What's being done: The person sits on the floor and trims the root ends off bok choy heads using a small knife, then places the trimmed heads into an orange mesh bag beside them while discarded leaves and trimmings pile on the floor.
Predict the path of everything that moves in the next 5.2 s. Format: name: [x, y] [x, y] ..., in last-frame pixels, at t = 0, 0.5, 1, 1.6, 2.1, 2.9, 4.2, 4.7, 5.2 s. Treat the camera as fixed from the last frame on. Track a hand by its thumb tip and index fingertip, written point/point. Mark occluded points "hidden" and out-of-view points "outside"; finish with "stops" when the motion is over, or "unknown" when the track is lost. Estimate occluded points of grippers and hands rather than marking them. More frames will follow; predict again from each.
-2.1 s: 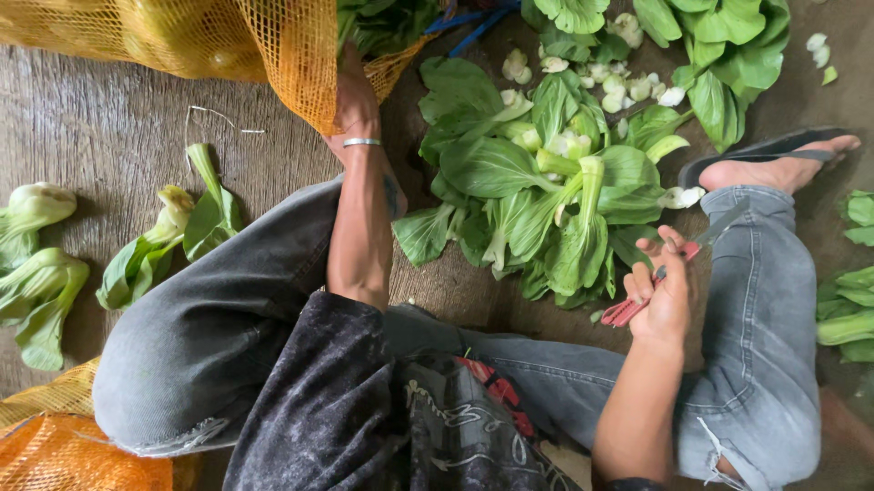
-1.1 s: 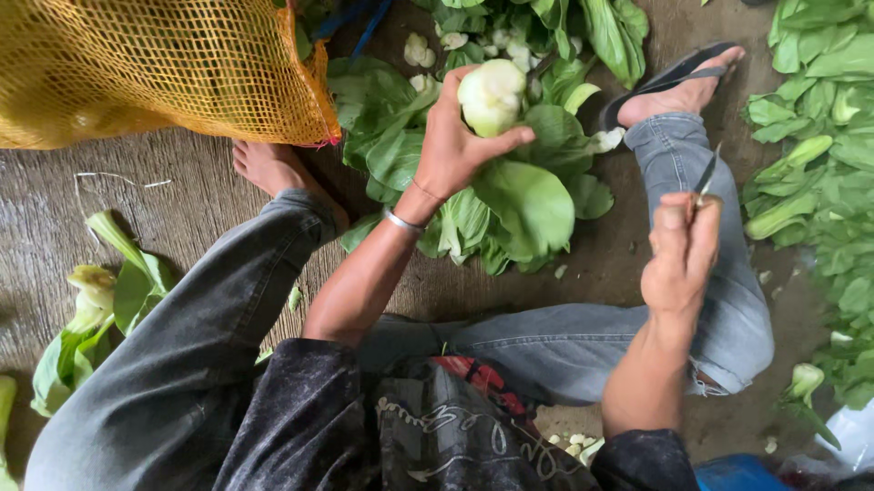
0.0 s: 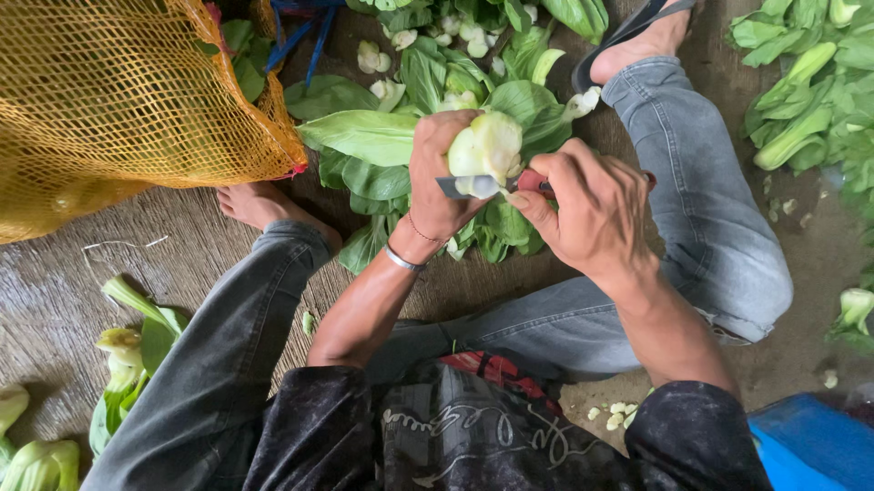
red-handled knife: [526, 183] [549, 108] [577, 131] [661, 202] [630, 200] [673, 130] [598, 139] [551, 187] [589, 112]
bok choy head: [478, 153] [474, 170] [501, 198] [716, 120] hidden hidden hidden hidden hidden
bok choy head: hidden hidden hidden hidden hidden hidden [454, 147] [494, 143] [517, 148]
left hand: [513, 172]/[469, 121] [512, 176]/[464, 127] [512, 152]/[515, 125] [300, 89]/[233, 58] [220, 110]/[166, 117] [203, 106]/[163, 116] [445, 123]/[458, 70] [526, 185]/[470, 82] [523, 180]/[488, 91]
right hand: [506, 198]/[536, 167] [572, 132]/[595, 132] [561, 163]/[535, 145] [803, 137]/[759, 105] [666, 130]/[679, 108] [658, 116]/[657, 98] [586, 161]/[594, 148] [556, 191]/[564, 165] [542, 142]/[551, 121]

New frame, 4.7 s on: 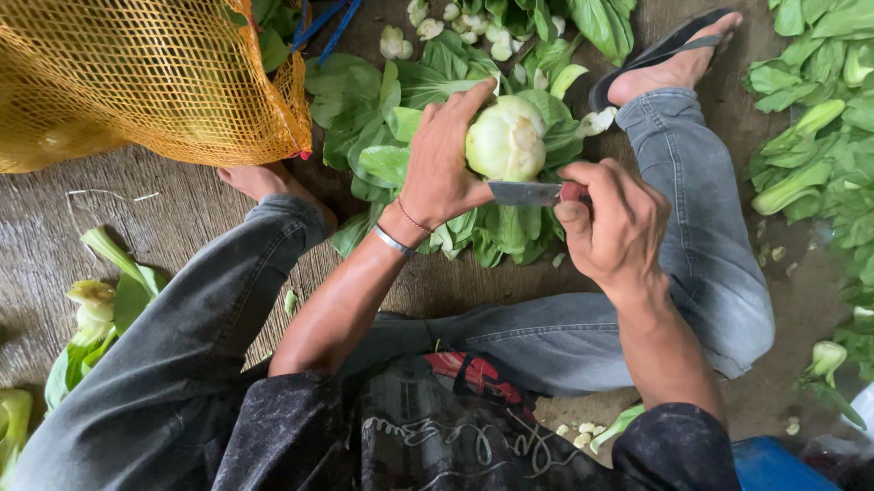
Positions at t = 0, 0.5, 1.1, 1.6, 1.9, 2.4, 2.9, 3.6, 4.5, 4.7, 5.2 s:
red-handled knife: [553, 194] [601, 126] [569, 149] [617, 139] [537, 166] [530, 202] [628, 138] [621, 220] [744, 224] [726, 129] [794, 59]
bok choy head: [503, 143] [524, 151] [507, 162] [488, 166] [499, 149] [501, 176] [515, 171] [672, 147] hidden hidden hidden
bok choy head: hidden hidden hidden hidden hidden hidden hidden hidden outside outside [645, 14]
left hand: [528, 190]/[487, 78] [526, 184]/[504, 91] [508, 192]/[504, 103] [474, 206]/[500, 113] [514, 197]/[509, 102] [492, 224]/[513, 138] [515, 214]/[525, 137] [277, 78]/[234, 43] [328, 21]/outside outside outside/[579, 34]
right hand: [557, 198]/[568, 174] [550, 148]/[562, 129] [525, 170]/[541, 146] [568, 173]/[575, 138] [547, 168]/[565, 157] [526, 208]/[563, 194] [595, 173]/[589, 157] [746, 142]/[683, 145] [771, 171]/[749, 144] [655, 154]/[680, 87] [666, 118]/outside

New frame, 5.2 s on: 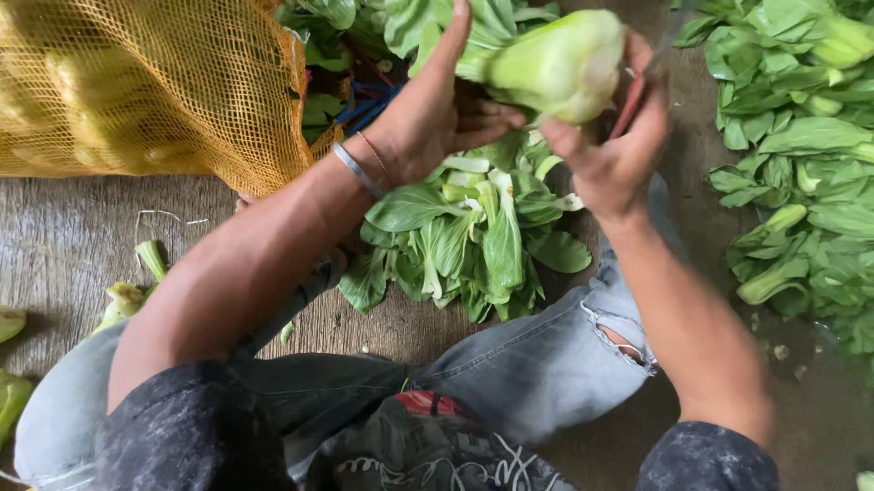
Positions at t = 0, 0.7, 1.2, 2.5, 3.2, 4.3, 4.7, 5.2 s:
red-handled knife: [638, 89] [546, 44] [478, 93] [470, 147] [811, 168] [518, 71] [529, 79] [560, 57]
bok choy head: [539, 65] [468, 81] [446, 77] [429, 205] hidden hidden hidden hidden
left hand: [470, 16]/[510, 90] [476, 91]/[481, 30] [458, 128]/[431, 46] [399, 89]/[433, 120] [305, 138]/[317, 99] [284, 60]/[274, 61] [292, 76]/[281, 75] [402, 25]/[388, 25]
right hand: [557, 126]/[616, 45] [536, 60]/[524, 35] [474, 98]/[505, 88] [438, 146]/[431, 137] outside/[822, 114] [507, 95]/[488, 72] [518, 103]/[501, 81] [533, 60]/[531, 41]

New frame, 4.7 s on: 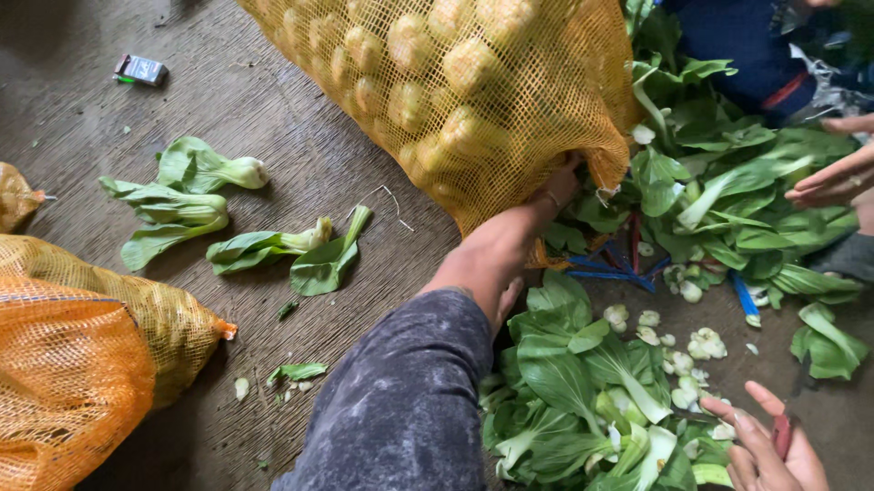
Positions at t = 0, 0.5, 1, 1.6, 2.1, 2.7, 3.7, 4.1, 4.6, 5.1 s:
red-handled knife: [785, 426] outside outside outside [748, 487] [712, 475] [721, 472] [846, 489] [690, 474] outside
bok choy head: hidden [740, 273] [830, 416] [701, 442] [699, 405] [697, 410] [681, 412] [665, 463] [617, 481] outside
left hand: [568, 212]/[561, 202] [713, 294]/[699, 278] [721, 359]/[756, 312] outside/[736, 431] [677, 451]/[713, 369] [676, 459]/[702, 369] [654, 447]/[691, 369] [644, 487]/[696, 422] [667, 441]/[662, 437] [579, 304]/[599, 269]
right hand: [749, 431]/[750, 392] [831, 469]/[844, 444] outside outside/[837, 468] outside [695, 473]/[733, 490] [704, 471]/outside outside [650, 463]/[658, 464] outside

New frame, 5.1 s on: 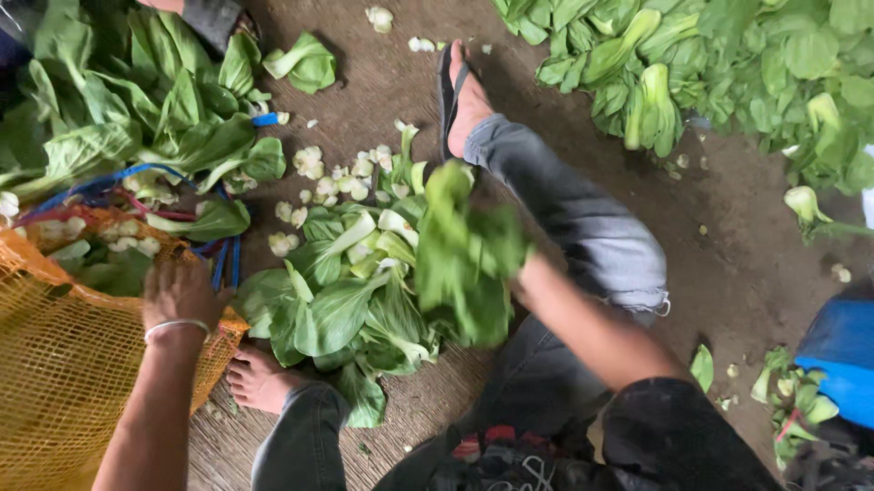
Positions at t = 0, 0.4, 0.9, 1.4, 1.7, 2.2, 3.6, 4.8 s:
red-handled knife: [474, 159] [572, 99] [463, 155] [430, 140] [428, 132] [393, 164] [370, 242] [350, 276]
bok choy head: hidden hidden hidden [153, 319] [145, 303] [325, 232] [356, 266] [319, 278]
left hand: [239, 288]/[198, 265] [155, 329]/[127, 325] [198, 341]/[123, 331] [191, 341]/[114, 348] [208, 313]/[130, 313] [287, 251]/[246, 219] [372, 300]/[320, 244] [346, 292]/[309, 260]
right hand: [488, 197]/[461, 190] [569, 49]/[552, 49] [415, 113]/[397, 95] [404, 141]/[386, 122] [406, 136]/[387, 119] [377, 185]/[367, 171] [353, 285]/[340, 241] [349, 282]/[367, 257]

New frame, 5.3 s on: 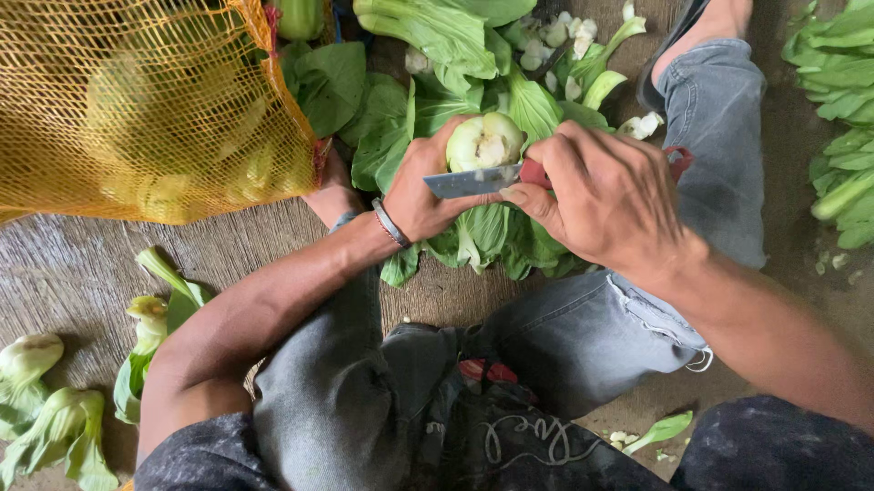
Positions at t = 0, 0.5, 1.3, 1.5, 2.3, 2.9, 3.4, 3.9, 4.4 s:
red-handled knife: [516, 173] [520, 177] [555, 168] [543, 201] outside [611, 179] [602, 176] [601, 179] [600, 183]
bok choy head: [483, 147] [483, 153] [484, 176] [496, 223] outside hidden hidden hidden hidden
loose bok choy leaf: [328, 86] [328, 86] [328, 86] [328, 86] [328, 86] [328, 86] [328, 77] [368, 84] hidden
left hand: [509, 197]/[490, 124] [510, 209]/[490, 130] [493, 198]/[486, 151] [474, 199]/[491, 166] [286, 83]/[260, 66] [318, 87]/[271, 23] [283, 46]/[280, 49] [342, 78]/[337, 67] [339, 65]/[344, 46]
right hand: [505, 193]/[546, 167] [512, 192]/[557, 168] [551, 186]/[550, 160] [507, 243]/[538, 182] outside [590, 183]/[580, 163] [583, 181]/[573, 163] [582, 186]/[571, 166] [581, 187]/[570, 169]

